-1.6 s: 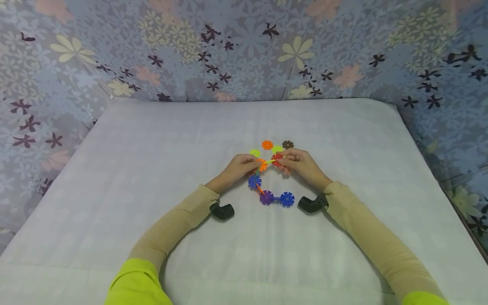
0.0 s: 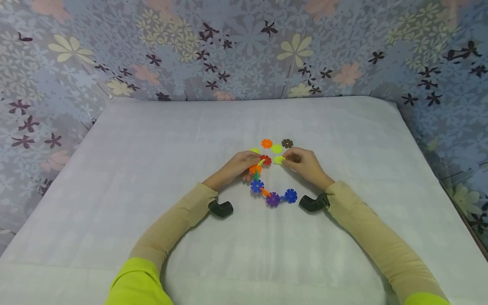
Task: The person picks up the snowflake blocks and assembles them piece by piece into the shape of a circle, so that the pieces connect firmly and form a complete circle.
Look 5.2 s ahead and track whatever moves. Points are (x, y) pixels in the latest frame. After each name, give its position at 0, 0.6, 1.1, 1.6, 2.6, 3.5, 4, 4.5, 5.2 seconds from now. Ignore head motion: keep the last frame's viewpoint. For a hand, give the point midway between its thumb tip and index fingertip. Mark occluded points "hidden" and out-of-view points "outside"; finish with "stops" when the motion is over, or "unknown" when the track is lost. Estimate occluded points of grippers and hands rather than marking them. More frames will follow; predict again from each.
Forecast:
multicolored snowflake block chain: (257, 186) (253, 191) (255, 192) (258, 193) (257, 194) (256, 197) stops
red snowflake block: (265, 161) (264, 160) (264, 162) (264, 161) (265, 162) (256, 165) (247, 169) (241, 170) (242, 172)
lime snowflake block: (279, 159) (275, 160) (273, 160) (274, 160) (274, 161) (263, 162) (254, 163) (248, 163) (248, 164)
lime snowflake block: (277, 149) (277, 149) (277, 149) (280, 158) (283, 161) (272, 159) (262, 160) (254, 158) (254, 159)
lime snowflake block: (255, 151) (255, 151) (255, 151) (255, 151) (255, 151) (255, 151) (255, 151) (255, 151) (264, 162)
left hand: (267, 159) (270, 160) (269, 161) (268, 161) (269, 162) (263, 164) (264, 159) (257, 157) (257, 157)
right hand: (287, 160) (283, 162) (282, 163) (288, 162) (289, 158) (281, 155) (273, 156) (268, 151) (272, 166)

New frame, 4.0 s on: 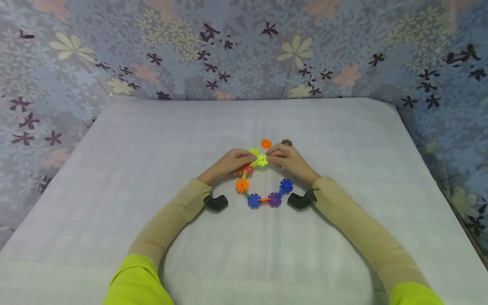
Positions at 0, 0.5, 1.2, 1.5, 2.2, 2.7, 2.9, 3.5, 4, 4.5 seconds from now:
lime snowflake block: (254, 152) (254, 152) (263, 162) (272, 158) (266, 158) stops
orange snowflake block: (266, 144) (266, 144) (266, 144) (266, 144) (266, 144) (269, 148) (270, 150) (281, 155) (276, 157) (273, 160)
right hand: (272, 157) (267, 151) (271, 167) (275, 160) (272, 161) (275, 155) (278, 160) (286, 154) (282, 155) (280, 158)

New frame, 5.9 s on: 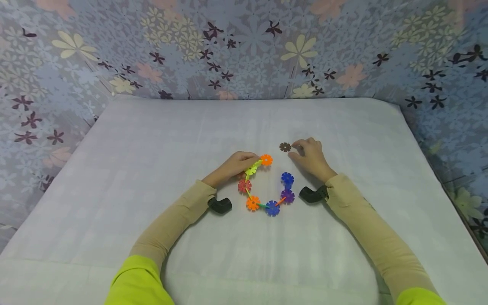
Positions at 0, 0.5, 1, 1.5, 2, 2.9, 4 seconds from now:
brown snowflake block: (285, 147) (281, 155) (277, 159) (275, 163) (273, 164) (274, 166) (273, 169)
right hand: (297, 149) (293, 154) (285, 158) (283, 166) (280, 168) (293, 170) (288, 173)

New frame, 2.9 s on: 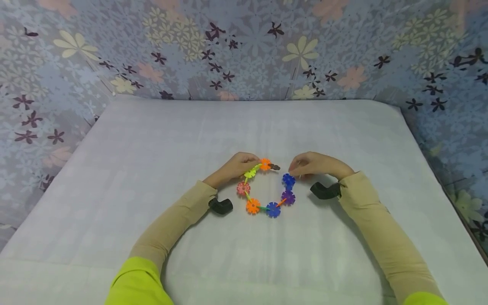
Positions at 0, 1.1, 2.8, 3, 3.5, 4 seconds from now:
multicolored snowflake block chain: (273, 210) (272, 210) (273, 209) (273, 209) (272, 202) (277, 186)
lime snowflake block: (250, 174) (249, 175) (248, 173) (248, 173) (247, 171) (245, 163)
lime snowflake block: (257, 168) (257, 169) (256, 167) (256, 167) (254, 164) (249, 156)
orange snowflake block: (265, 164) (266, 166) (264, 165) (264, 165) (263, 161) (255, 151)
brown snowflake block: (274, 167) (274, 171) (273, 169) (273, 168) (272, 163) (265, 150)
left hand: (267, 164) (268, 165) (266, 164) (266, 164) (264, 160) (259, 153)

